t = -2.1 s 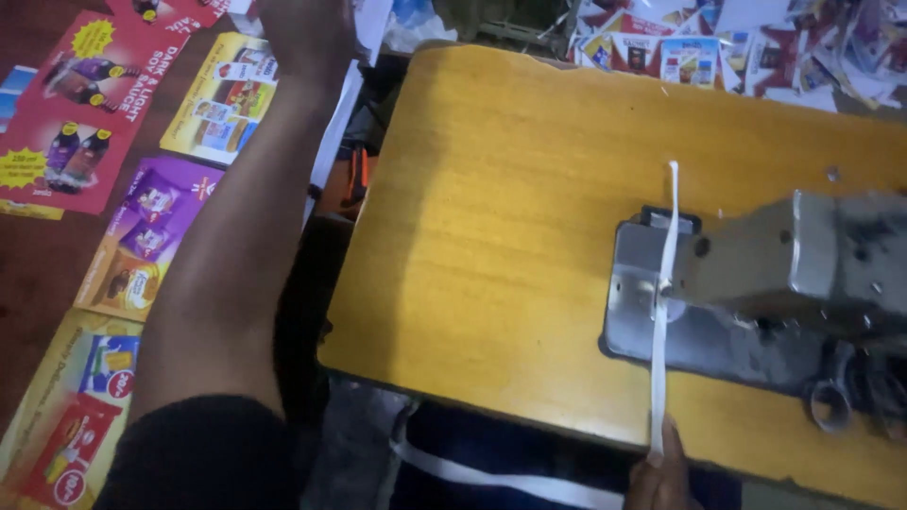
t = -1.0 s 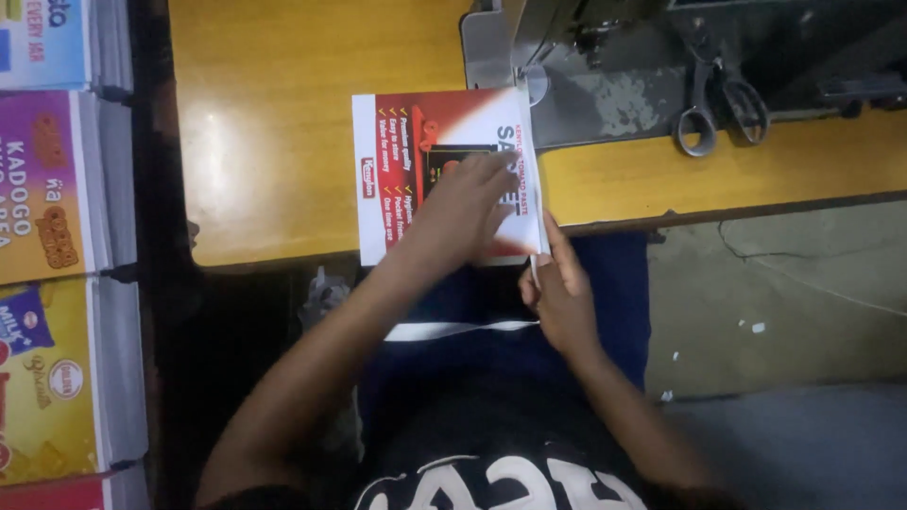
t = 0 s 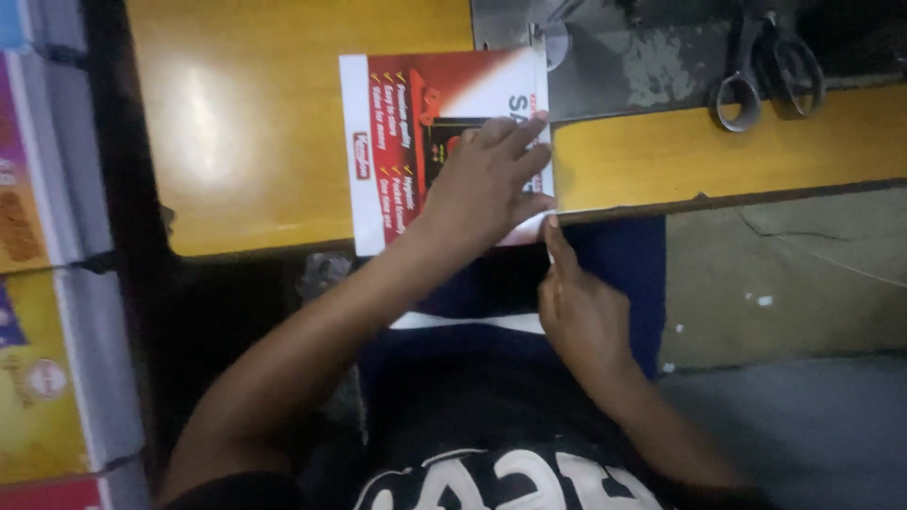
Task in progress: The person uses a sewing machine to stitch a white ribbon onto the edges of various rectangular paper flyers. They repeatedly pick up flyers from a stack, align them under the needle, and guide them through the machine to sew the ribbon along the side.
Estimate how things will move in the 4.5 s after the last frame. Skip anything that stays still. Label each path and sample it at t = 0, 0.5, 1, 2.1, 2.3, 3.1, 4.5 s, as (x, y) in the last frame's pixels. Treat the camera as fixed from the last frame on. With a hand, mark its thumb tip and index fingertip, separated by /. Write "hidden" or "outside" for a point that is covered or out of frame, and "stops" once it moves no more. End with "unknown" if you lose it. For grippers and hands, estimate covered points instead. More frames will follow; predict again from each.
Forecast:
white ribbon: (550, 210) (554, 175) (556, 142) (546, 74) (552, 150) (555, 196) (555, 184)
red tomato sachet flyer: (446, 150) (461, 111) (454, 78) (441, 10) (436, 17) (437, 31) outside
left hand: (560, 207)/(549, 154) (560, 170)/(553, 113) (547, 175)/(553, 154) (524, 96)/(541, 94) (524, 96)/(550, 95) (562, 165)/(552, 127) (560, 153)/(552, 118)
right hand: (550, 279)/(548, 224) (556, 247)/(555, 190) (554, 216)/(554, 175) (550, 125)/(550, 114) (564, 182)/(558, 145) (559, 273)/(563, 213) (556, 260)/(564, 204)

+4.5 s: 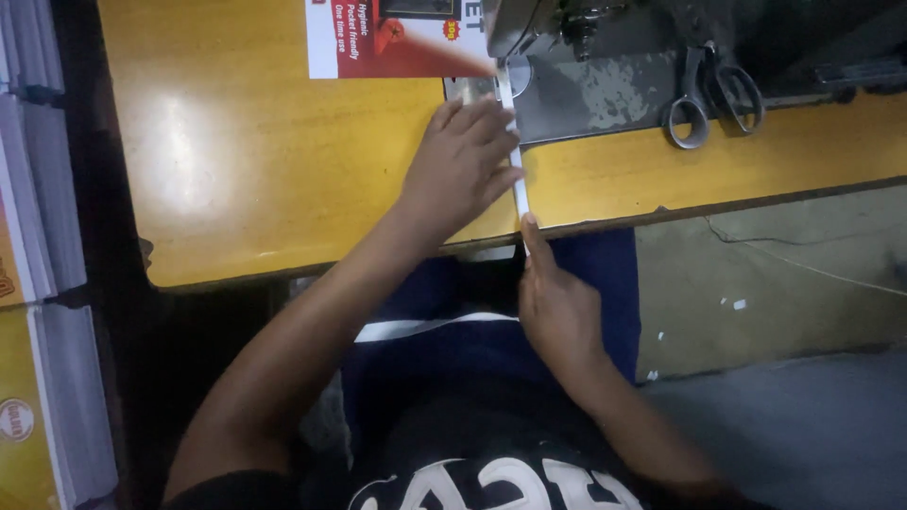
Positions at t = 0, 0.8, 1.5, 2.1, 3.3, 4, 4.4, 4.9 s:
white ribbon: (523, 201) (520, 180) (516, 192) (518, 194) (523, 228) (532, 234) (529, 226) (524, 218)
blue and yellow Zesta flyer: hidden hidden outside outside (403, 221) (422, 207) (420, 188) (421, 188)
left hand: (526, 172)/(517, 140) (539, 185)/(519, 147) (36, 76)/outside outside (513, 269)/(510, 257) (539, 287)/(524, 262) (511, 218)/(511, 196) (509, 195)/(505, 162)
right hand: (529, 272)/(532, 219) (529, 258)/(524, 205) (529, 259)/(523, 212) (532, 264)/(529, 208) (528, 258)/(522, 205) (542, 250)/(525, 208) (532, 256)/(532, 211) (528, 257)/(529, 211)

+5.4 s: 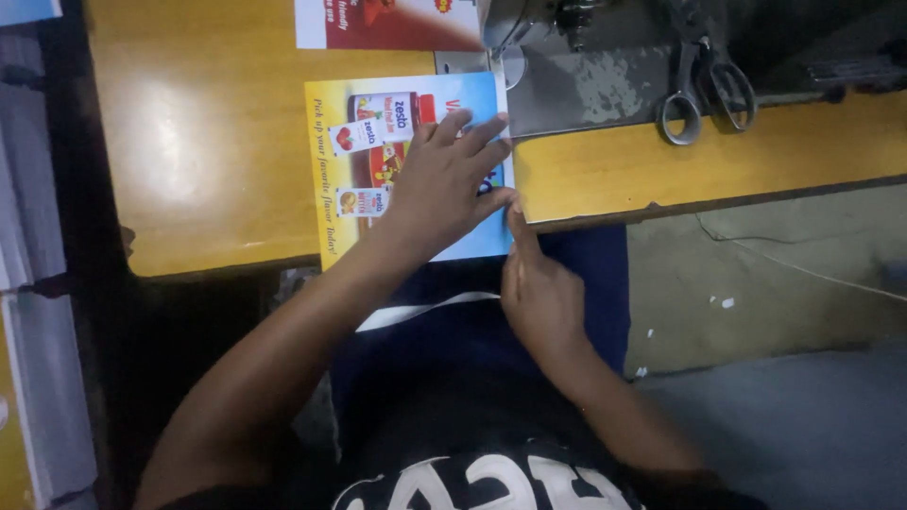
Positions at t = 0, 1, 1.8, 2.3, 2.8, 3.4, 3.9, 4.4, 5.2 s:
white ribbon: (510, 181) (517, 237) (511, 199) (510, 179) (508, 151) (506, 135) (520, 249) (515, 228) (514, 217)
blue and yellow Zesta flyer: (408, 170) (411, 141) (409, 135) (405, 118) (398, 83) (396, 64) (408, 89) (408, 97) (399, 43)
left hand: (521, 197)/(510, 145) (516, 167)/(504, 125) (519, 212)/(512, 179) (495, 206)/(511, 192) (489, 164)/(503, 156) (488, 155)/(498, 145) (533, 166)/(505, 163) (522, 186)/(514, 150) (530, 230)/(517, 193)
right hand: (513, 255)/(510, 213) (521, 261)/(528, 216) (525, 276)/(512, 226) (517, 248)/(515, 204) (520, 211)/(511, 164) (513, 182)/(511, 159) (530, 281)/(531, 238) (522, 299)/(522, 248) (520, 294)/(517, 249)

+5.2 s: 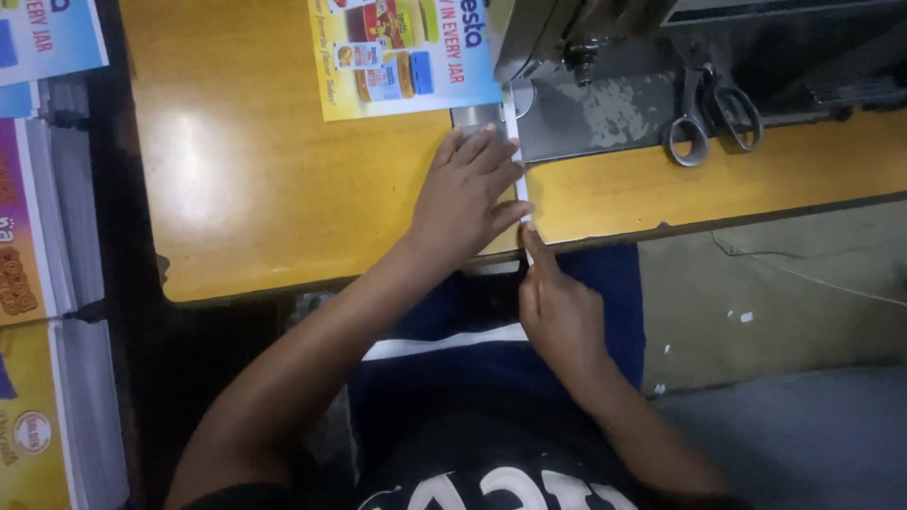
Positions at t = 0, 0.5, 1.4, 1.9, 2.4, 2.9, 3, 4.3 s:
white ribbon: (523, 195) (527, 223) (528, 227) (527, 230) (523, 235) (522, 241) (523, 240) (533, 260)
blue and yellow Zesta flyer: (35, 28) (35, 28) outside outside outside outside outside hidden
purple and orange Kadogo flyer: (14, 227) (14, 227) (14, 227) (14, 227) outside outside (44, 106) (434, 209)
left hand: (540, 207)/(525, 171) (530, 205)/(519, 165) (121, 68)/(90, 55) (43, 80)/(20, 56) (47, 273)/(11, 264) outside (32, 186)/(39, 157) (499, 301)/(498, 245)
right hand: (531, 278)/(527, 230) (541, 285)/(525, 246) (540, 290)/(539, 245) (537, 294)/(536, 249) (534, 295)/(532, 249) (531, 299)/(530, 253) (533, 296)/(530, 252) (539, 289)/(537, 242)

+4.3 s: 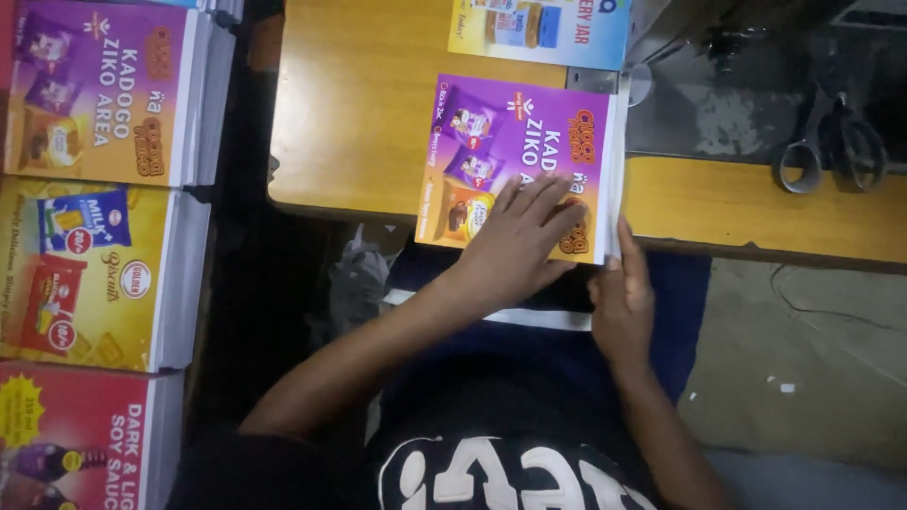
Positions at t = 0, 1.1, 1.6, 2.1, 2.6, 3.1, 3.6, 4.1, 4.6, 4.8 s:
white ribbon: (614, 234) (609, 240) (609, 232) (613, 199) (611, 194) (620, 164) (623, 129) (624, 93) (625, 171) (622, 213)
purple and orange Kadogo flyer: (519, 170) (525, 162) (525, 163) (521, 160) (523, 125) (534, 93) (540, 48) (540, 16) (543, 21) (545, 28)
left hand: (569, 266)/(584, 211) (599, 208)/(603, 179) (596, 200)/(644, 146) (615, 214)/(616, 165) (618, 179)/(621, 127) (620, 177)/(617, 154) (608, 138)/(617, 139) (607, 92)/(620, 95) (602, 115)/(625, 115) (610, 124)/(626, 116)
right hand: (613, 262)/(622, 217) (609, 262)/(619, 221) (600, 272)/(615, 226) (601, 273)/(614, 228) (603, 249)/(619, 203) (615, 225)/(616, 189) (620, 177)/(619, 150) (619, 141)/(624, 101) (630, 173)/(630, 140) (625, 233)/(634, 197)

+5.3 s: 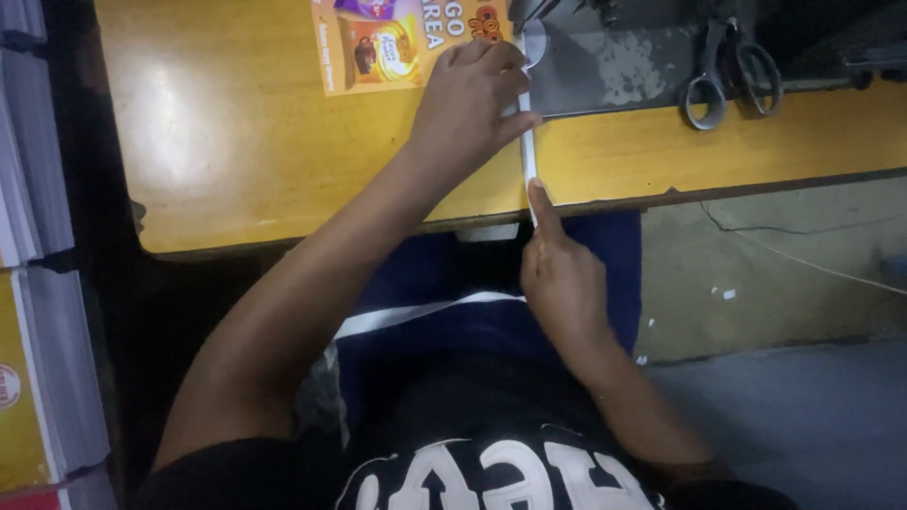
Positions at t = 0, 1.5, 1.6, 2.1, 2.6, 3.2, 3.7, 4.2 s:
white ribbon: (530, 167) (534, 174) (535, 180) (529, 205) (532, 215) (528, 218) (533, 222) (530, 211)
purple and orange Kadogo flyer: (414, 17) outside stops
yellow milk biscuits flyer: outside outside outside outside outside outside outside (354, 135)
left hand: (545, 122)/(527, 92) (522, 163)/(520, 122) (494, 186)/(496, 127) (63, 385)/outside (35, 404)/outside outside outside (421, 204)/(415, 187)
right hand: (535, 242)/(543, 182) (539, 249)/(532, 198) (542, 246)/(542, 203) stops

